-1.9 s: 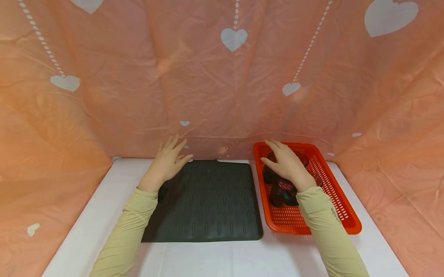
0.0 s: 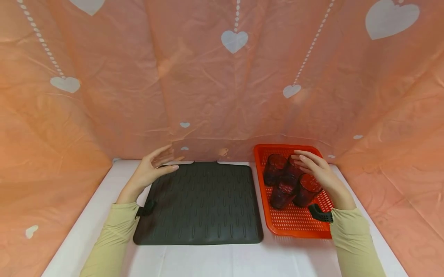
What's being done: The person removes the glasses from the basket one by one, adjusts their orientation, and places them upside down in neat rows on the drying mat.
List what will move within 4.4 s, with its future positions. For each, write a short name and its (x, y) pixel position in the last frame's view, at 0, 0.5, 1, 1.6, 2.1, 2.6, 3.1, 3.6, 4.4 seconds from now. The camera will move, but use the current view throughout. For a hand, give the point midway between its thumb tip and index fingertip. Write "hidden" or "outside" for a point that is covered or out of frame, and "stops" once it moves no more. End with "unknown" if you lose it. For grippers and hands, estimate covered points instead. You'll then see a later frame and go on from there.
dark translucent drinking glass: (307, 190) (307, 190) (307, 190) (307, 190) (307, 190) (307, 190) (307, 189) (307, 189) (318, 174)
left hand: (171, 155) (170, 158) (172, 164) (177, 168) (180, 168) (184, 167) (187, 167) (190, 168) (193, 171)
right hand: (294, 154) (307, 158) (312, 165) (313, 172) (307, 181) (306, 183) (303, 183) (304, 183) (316, 167)

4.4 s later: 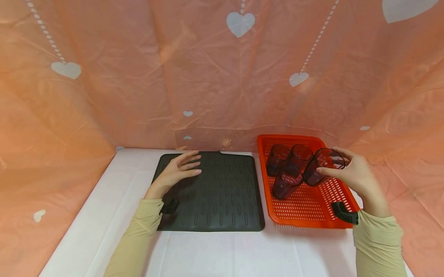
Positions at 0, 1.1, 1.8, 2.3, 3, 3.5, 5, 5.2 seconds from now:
dark translucent drinking glass: (323, 166) (300, 149) (275, 147) (260, 152) (250, 157) (244, 160) (237, 163) (236, 163)
left hand: (196, 161) (195, 160) (197, 160) (200, 163) (212, 165) (217, 168) (227, 171) (226, 171)
right hand: (321, 159) (300, 137) (279, 138) (266, 142) (259, 148) (255, 151) (247, 155) (247, 154)

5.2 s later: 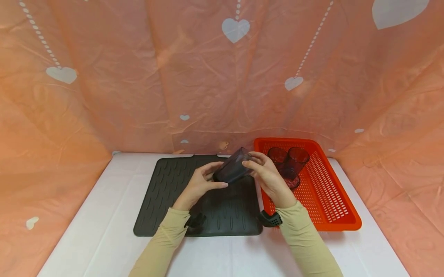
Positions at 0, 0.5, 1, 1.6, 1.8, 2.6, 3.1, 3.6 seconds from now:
dark translucent drinking glass: (233, 166) (231, 168) (230, 168) (229, 168) (229, 168) (226, 168) (219, 166) (205, 167)
left hand: (223, 174) (220, 173) (219, 174) (216, 173) (216, 173) (212, 171) (206, 169) (191, 170)
right hand: (244, 157) (243, 159) (243, 160) (243, 160) (242, 160) (245, 157) (258, 152) (277, 151)

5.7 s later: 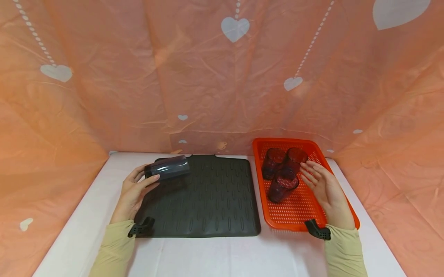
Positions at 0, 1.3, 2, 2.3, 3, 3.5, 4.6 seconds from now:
dark translucent drinking glass: (167, 168) (153, 174) (148, 177) (148, 178) (149, 179) (151, 179) (154, 177)
left hand: (152, 171) (139, 173) (136, 172) (138, 171) (141, 172) (144, 170) (151, 167)

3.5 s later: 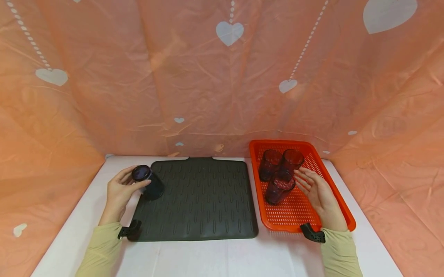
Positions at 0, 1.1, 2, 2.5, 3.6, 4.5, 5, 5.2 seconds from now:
right hand: (301, 170) (297, 168) (293, 167) (290, 167) (281, 172) (279, 179) stops

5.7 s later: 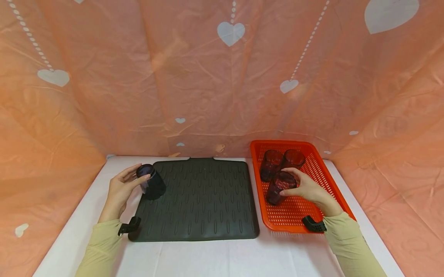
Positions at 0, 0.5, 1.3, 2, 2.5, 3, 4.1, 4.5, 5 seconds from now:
dark translucent drinking glass: (280, 189) (280, 189) (284, 188) (290, 174) (281, 165) (259, 163) (233, 160) (228, 160) (224, 162)
right hand: (278, 182) (279, 182) (283, 179) (292, 166) (289, 156) (271, 154) (245, 149) (241, 150) (236, 153)

